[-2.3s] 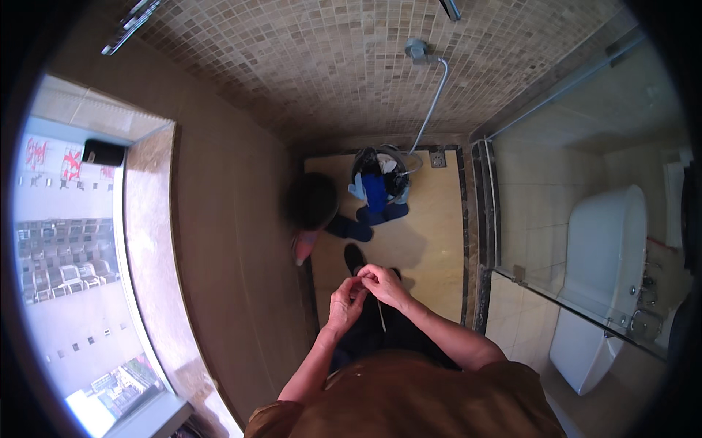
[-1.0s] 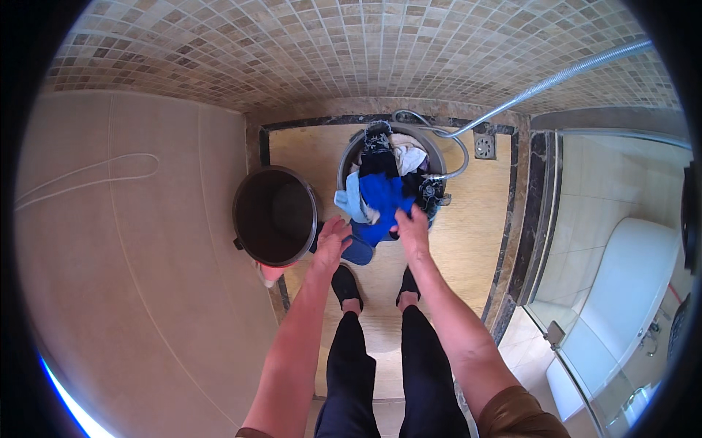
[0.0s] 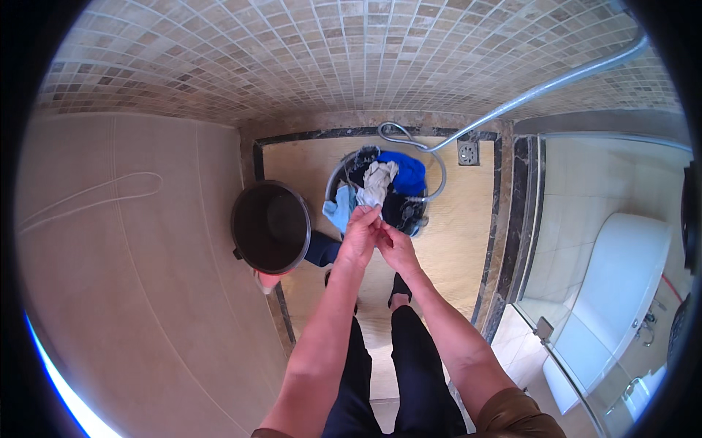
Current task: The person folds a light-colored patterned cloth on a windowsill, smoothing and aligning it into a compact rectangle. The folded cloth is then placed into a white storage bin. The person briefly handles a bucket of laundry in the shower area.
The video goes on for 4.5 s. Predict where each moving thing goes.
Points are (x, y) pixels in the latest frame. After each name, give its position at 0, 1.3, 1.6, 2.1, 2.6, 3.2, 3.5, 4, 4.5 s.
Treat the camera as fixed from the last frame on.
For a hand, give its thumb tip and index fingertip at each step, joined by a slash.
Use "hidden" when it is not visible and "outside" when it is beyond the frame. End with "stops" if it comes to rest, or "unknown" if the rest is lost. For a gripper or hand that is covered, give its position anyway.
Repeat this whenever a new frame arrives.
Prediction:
gray laundry bucket with red band: (376, 195) (359, 389) (359, 395) (370, 346) (381, 241) (372, 217) (373, 211) stops
bunch of mixed clothes: (378, 188) (361, 410) (361, 426) (364, 368) (375, 244) (364, 217) stops
chrome handheld shower head with hose: (415, 199) (416, 379) (427, 385) (412, 353) (407, 253) (404, 224) (404, 222) (414, 226) (423, 217)
left hand: (376, 208)/(369, 217) outside outside (380, 393)/(350, 395) (386, 269)/(368, 270) (348, 244)/(346, 249) (348, 244)/(349, 248) (369, 244)/(370, 245) (363, 251)/(365, 250)
right hand: (375, 239)/(376, 232) (418, 370)/(429, 360) (429, 379)/(439, 370) (416, 349)/(428, 343) (409, 257)/(417, 252) (405, 228)/(413, 225) (406, 226)/(414, 223) (430, 234)/(436, 231) (443, 229)/(450, 225)

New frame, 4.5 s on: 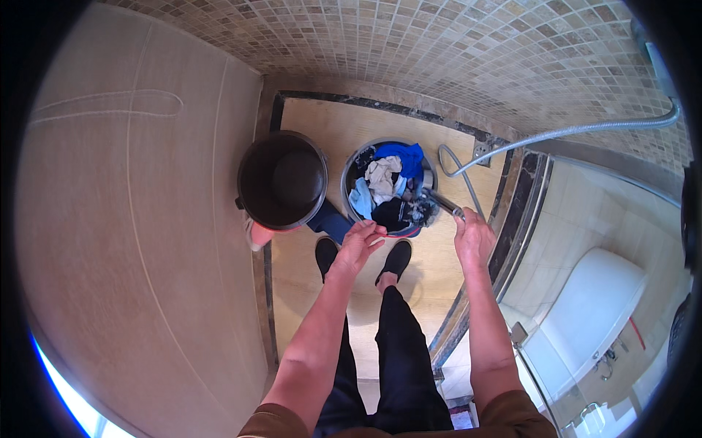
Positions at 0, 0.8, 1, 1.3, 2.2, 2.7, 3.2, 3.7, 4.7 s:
chrome handheld shower head with hose: (441, 201) (431, 194) (430, 197) (430, 197) (419, 190) (430, 194) stops
left hand: (372, 223)/(374, 223) (395, 188)/(366, 150) (402, 187)/(359, 155) (383, 181)/(364, 161) (385, 205)/(362, 170) (357, 249)/(353, 230) (341, 295)/(339, 282) (305, 304)/(305, 288) (318, 324)/(317, 310)
right hand: (457, 217)/(463, 215) (449, 213)/(451, 204) (444, 216)/(447, 208) (444, 216)/(446, 205) (427, 198)/(426, 184) (542, 179)/(559, 165) unknown

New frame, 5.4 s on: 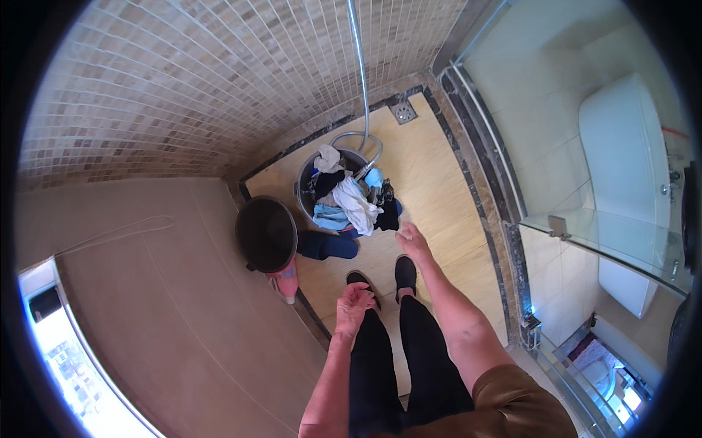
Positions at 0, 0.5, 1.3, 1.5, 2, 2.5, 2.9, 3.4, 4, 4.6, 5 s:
bunch of mixed clothes: (348, 196) (348, 196) (342, 196) (338, 193) (334, 187) stops
left hand: (369, 293)/(366, 286) (351, 285)/(350, 278) (354, 224)/(353, 221) (330, 216)/(340, 208) (338, 255)/(341, 252) (333, 281)/(336, 276) (302, 305)/(304, 298) (212, 366)/(213, 356) (192, 345)/(193, 336) (306, 342)/(305, 338) (321, 341)/(321, 337)
right hand: (392, 235)/(401, 223) (384, 196)/(381, 172) (361, 207)/(367, 199) (340, 207)/(345, 197) (381, 248)/(382, 244) (373, 263)/(371, 259) (376, 279)/(374, 276) (346, 304)/(344, 301) (343, 298)/(340, 298) (365, 254)/(360, 238) (370, 243)/(358, 227)

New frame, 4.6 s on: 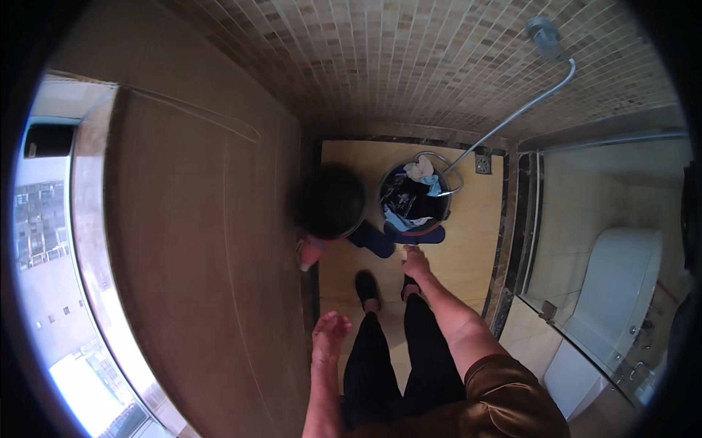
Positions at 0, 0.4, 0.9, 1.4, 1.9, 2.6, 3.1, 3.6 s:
empty dark bucket: (328, 201) (328, 201) (328, 201) (328, 201) (328, 201) (338, 203) (335, 247) (159, 308)
left hand: (334, 318)/(334, 314) (342, 322)/(343, 318) (358, 303)/(359, 300) (380, 284)/(382, 281) (379, 278)/(381, 274) (356, 305)/(357, 301) (335, 304)/(320, 294) (230, 383)/(207, 352)
right hand: (403, 263)/(405, 247) (410, 255)/(406, 237) (409, 243)/(404, 234) (411, 246)/(408, 237) (417, 213)/(423, 215) (367, 215)/(372, 210) (397, 263)/(396, 256) (319, 406)/(322, 355)

